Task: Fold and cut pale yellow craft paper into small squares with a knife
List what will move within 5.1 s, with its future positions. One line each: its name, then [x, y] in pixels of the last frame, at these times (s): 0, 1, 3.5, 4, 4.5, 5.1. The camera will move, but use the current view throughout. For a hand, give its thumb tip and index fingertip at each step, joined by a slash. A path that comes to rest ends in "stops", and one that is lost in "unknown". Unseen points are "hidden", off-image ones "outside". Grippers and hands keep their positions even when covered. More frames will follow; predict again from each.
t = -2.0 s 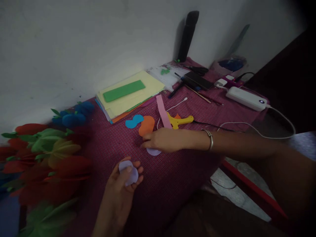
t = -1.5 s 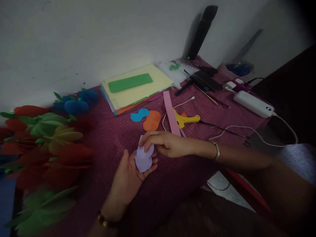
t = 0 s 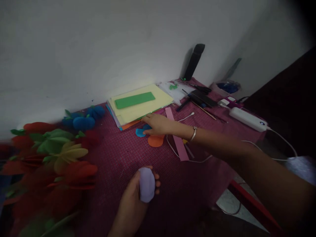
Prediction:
lilac paper cutout: [147, 186] [138, 177] [131, 110] stops
blue paper cutouts: [142, 132] [144, 188] [138, 110] stops
orange paper cutout: [156, 140] [156, 140] [156, 140] [156, 140] [156, 140] [141, 147]
left hand: [143, 170]/[151, 169] [150, 179]/[143, 169] [214, 139]/[214, 137] [229, 156]/[227, 147] [184, 160]/[188, 148] [133, 161]/[139, 150]
right hand: [146, 133]/[144, 124] [158, 162]/[152, 160] unknown

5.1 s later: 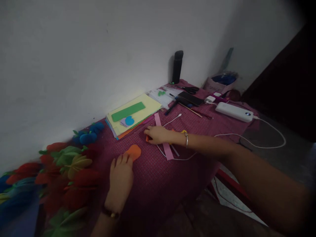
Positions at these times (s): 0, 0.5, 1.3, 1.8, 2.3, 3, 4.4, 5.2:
layered orange paper cutout: [148, 138] [145, 142] [144, 162] [141, 164] [140, 163] [141, 162] [147, 158] [146, 146]
left hand: [126, 165]/[131, 155] [132, 167]/[134, 165] [139, 167]/[139, 171] [134, 167]/[133, 173] [129, 167]/[129, 169] [140, 167]/[139, 166] [130, 155]/[130, 147] [135, 152]/[134, 149]
right hand: [149, 140]/[147, 135] [149, 143]/[144, 144] [142, 153]/[145, 154] [148, 164]/[145, 160] [141, 166]/[142, 160] [146, 153]/[142, 152] [148, 161]/[143, 154] [146, 148]/[146, 144]

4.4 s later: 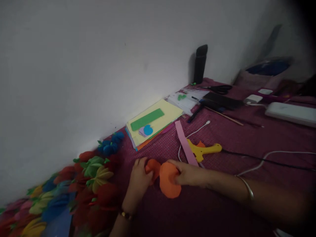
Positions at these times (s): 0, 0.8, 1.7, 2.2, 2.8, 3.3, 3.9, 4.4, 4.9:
orange paper cutout: [153, 169] [156, 175] [167, 175] [167, 171] [163, 170] [167, 171] [164, 169] [165, 170] [153, 166]
layered orange paper cutout: [170, 180] [168, 165] [169, 179] [170, 176] [166, 174] [168, 175] [164, 173] [165, 175] [152, 169]
left hand: [150, 171]/[149, 160] [156, 171]/[154, 165] [158, 174]/[165, 178] [167, 175]/[163, 165] [165, 174]/[163, 165] [159, 171]/[161, 172] [162, 175]/[159, 166] [160, 173]/[157, 172] [149, 170]/[149, 168]
right hand: [172, 184]/[165, 173] [168, 169]/[168, 161] [168, 175]/[166, 171] [168, 175]/[174, 173] [167, 168]/[167, 163] [167, 175]/[168, 172] [168, 167]/[168, 162] [167, 168]/[169, 163] [168, 167]/[170, 167]

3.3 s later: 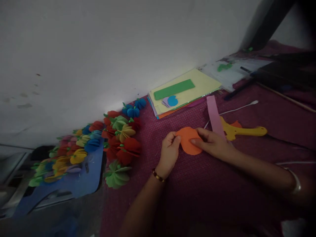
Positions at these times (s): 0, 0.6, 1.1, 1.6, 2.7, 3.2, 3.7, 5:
lilac paper cutout: [165, 102] [165, 102] [165, 102] [165, 102] hidden [157, 100] [150, 101] hidden
blue paper cutouts: [172, 101] [172, 101] [172, 101] [172, 101] [170, 101] [162, 101] [156, 101] [155, 103]
orange paper cutout: [189, 140] [186, 137] [187, 139] [174, 133] [166, 136] stops
layered orange paper cutout: [191, 142] [188, 139] [188, 141] [174, 135] hidden hidden hidden hidden
folded green paper strip: [174, 90] [174, 90] [174, 90] [174, 90] [174, 90] [170, 89] [162, 73] [162, 101]
left hand: [182, 136]/[184, 139] [187, 139]/[184, 133] [182, 139]/[179, 138] [171, 134]/[171, 133] unknown
right hand: [190, 141]/[191, 140] [194, 134]/[193, 131] [193, 135]/[194, 133] [193, 135]/[194, 136] [176, 107]/[171, 103] [177, 95]/[174, 89] [178, 81]/[171, 78] [161, 98]/[157, 96]

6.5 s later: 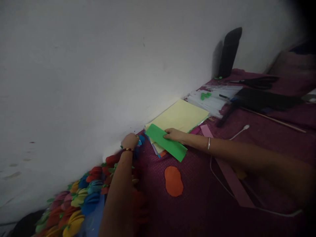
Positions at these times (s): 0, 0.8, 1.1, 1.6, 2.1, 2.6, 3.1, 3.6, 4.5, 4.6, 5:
folded green paper strip: [166, 142] [149, 149] [149, 149] [140, 148] [137, 150] [141, 150] [153, 156] stops
blue paper flower: [140, 140] [108, 150] [112, 147] stops
pale yellow paper sheet: [178, 119] [178, 119] [178, 119] [178, 119] [178, 119] [178, 119] [178, 119] [176, 124] [157, 117] [154, 116] [167, 120]
pink paper strip: [228, 170] [228, 170] [228, 170] [228, 170] [228, 170] [228, 170] [228, 170] [228, 170] [229, 162] [233, 163] [276, 136]
yellow glue gun: [239, 172] [239, 172] [239, 172] [239, 172] [239, 172] [239, 172] [239, 172] [239, 172] [227, 151] [229, 151] [262, 154]
white charging cable: [284, 215] [284, 215] [284, 215] [284, 215] [284, 215] [284, 215] [284, 215] [284, 215] [287, 223] [286, 226] outside
left hand: [141, 137]/[137, 138] [106, 147]/[104, 154] [110, 145]/[109, 150] [111, 145]/[107, 151] [113, 141]/[111, 148] [130, 138]/[128, 138] [133, 137]/[131, 134] [161, 139]/[160, 138] unknown
right hand: [164, 139]/[162, 138] [150, 143]/[148, 137] [151, 143]/[148, 138] [144, 146]/[143, 141] [144, 147]/[143, 140] [147, 145]/[145, 144] [159, 137]/[157, 135] [185, 137]/[180, 136] [223, 183]/[226, 179] [224, 182]/[230, 180] [265, 161]/[272, 164]

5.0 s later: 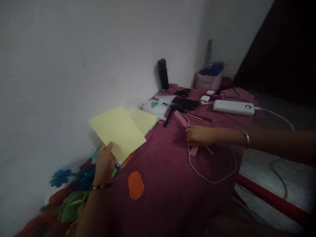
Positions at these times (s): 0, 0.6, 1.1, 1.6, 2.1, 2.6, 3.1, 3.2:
pale yellow paper sheet: [118, 132] [177, 180] [179, 190] [182, 193] [181, 191] [173, 174] [171, 222] [171, 225]
pink paper strip: [187, 128] [197, 138] stops
yellow glue gun: [183, 141] [209, 135] stops
white charging cable: [217, 182] [223, 179] stops
left hand: [114, 141]/[118, 140] [177, 204]/[174, 192] [172, 172]/[169, 165] [174, 174]/[172, 165] [176, 176]/[175, 170] [175, 209]/[179, 207] outside outside
right hand: [189, 145]/[193, 145] [187, 160]/[187, 162] [182, 171]/[180, 171] [180, 171]/[177, 170] [174, 167]/[177, 169] [181, 148]/[185, 150] [204, 172]/[211, 175] [203, 181]/[203, 180]

